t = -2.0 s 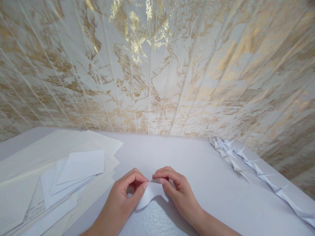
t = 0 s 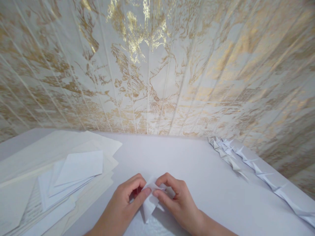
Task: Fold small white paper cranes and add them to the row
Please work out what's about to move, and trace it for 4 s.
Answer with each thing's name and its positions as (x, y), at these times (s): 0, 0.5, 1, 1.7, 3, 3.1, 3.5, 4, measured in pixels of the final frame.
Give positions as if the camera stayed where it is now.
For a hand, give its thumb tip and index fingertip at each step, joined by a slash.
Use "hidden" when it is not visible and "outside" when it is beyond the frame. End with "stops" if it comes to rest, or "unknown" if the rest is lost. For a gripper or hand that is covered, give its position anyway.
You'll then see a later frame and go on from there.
small white folded origami paper: (151, 200) (148, 204) (148, 204) (148, 200) (157, 181) (156, 182) (151, 179) (155, 182)
left hand: (151, 186)/(144, 201) (149, 192)/(149, 198) (148, 189)/(145, 199) (149, 189)/(144, 198) (139, 175)/(139, 190) (140, 176)/(143, 196) (145, 177)/(144, 192) (145, 184)/(144, 193)
right hand: (153, 191)/(156, 192) (153, 192)/(153, 196) (156, 190)/(159, 197) (152, 191)/(157, 198) (164, 184)/(165, 191) (164, 186)/(162, 195) (169, 185)/(155, 178) (161, 183)/(155, 175)

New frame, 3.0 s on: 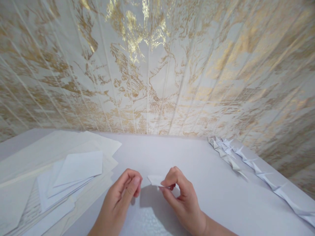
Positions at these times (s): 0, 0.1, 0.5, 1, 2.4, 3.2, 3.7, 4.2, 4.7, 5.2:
small white folded origami paper: (157, 181) (156, 183) (151, 179) (155, 182) (154, 191) (154, 191) (154, 197) (153, 193) (150, 197) (146, 201)
left hand: (138, 175)/(139, 190) (140, 176)/(143, 196) (145, 177)/(144, 192) (145, 184)/(144, 194) (141, 187)/(148, 181) (146, 191)/(150, 198) (151, 191)/(147, 203) (150, 187)/(144, 200) (152, 190)/(146, 205) (146, 185)/(137, 203)
right hand: (164, 185)/(165, 192) (164, 187)/(162, 196) (169, 185)/(155, 178) (161, 184)/(155, 176) (152, 194)/(153, 169) (152, 189)/(153, 182) (151, 189)/(157, 189) (152, 189)/(156, 196) (151, 194)/(153, 189) (152, 184)/(156, 204)

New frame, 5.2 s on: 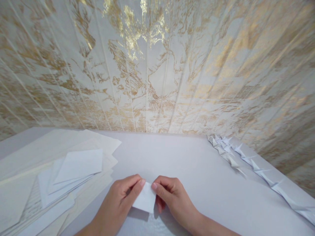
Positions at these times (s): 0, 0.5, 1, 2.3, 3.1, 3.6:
small white folded origami paper: (146, 197) (145, 201) (141, 186) (150, 199) (145, 197) (145, 194)
left hand: (145, 182)/(136, 199) (149, 182)/(140, 197) (147, 170)/(139, 188) (140, 200)/(148, 205) (132, 212)/(147, 205) (125, 220)/(146, 205)
right hand: (151, 181)/(155, 200) (147, 197)/(152, 204) (152, 181)/(150, 184) (149, 209)/(148, 200) (144, 202)/(150, 205) (148, 207)/(148, 208)

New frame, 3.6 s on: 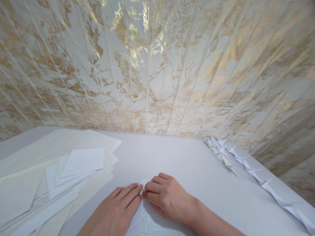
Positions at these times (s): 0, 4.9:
right hand: (146, 200)/(146, 201) (155, 191)/(154, 195)

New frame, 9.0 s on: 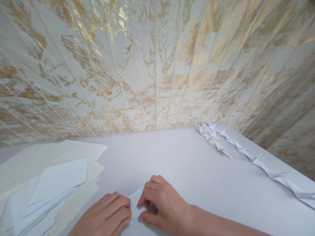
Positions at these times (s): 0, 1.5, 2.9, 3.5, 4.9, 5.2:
small white folded origami paper: (136, 203) (137, 205) (137, 206) (136, 206) (133, 216) (137, 212)
right hand: (139, 223)/(140, 210) (142, 207)/(139, 208) (156, 212)/(152, 229) (156, 203)/(147, 219) (139, 215)/(139, 225) (143, 217)/(140, 218)

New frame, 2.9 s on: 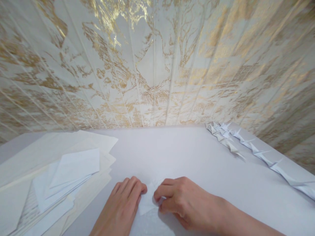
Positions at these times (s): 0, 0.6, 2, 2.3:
small white folded origami paper: (149, 199) (148, 199) (147, 208) (150, 204)
left hand: (138, 195)/(146, 198) (139, 200)/(153, 184) (137, 199)/(143, 212) (139, 206)/(149, 215)
right hand: (168, 207)/(165, 223) (168, 198)/(160, 213) (153, 208)/(153, 218) (156, 211)/(152, 211)

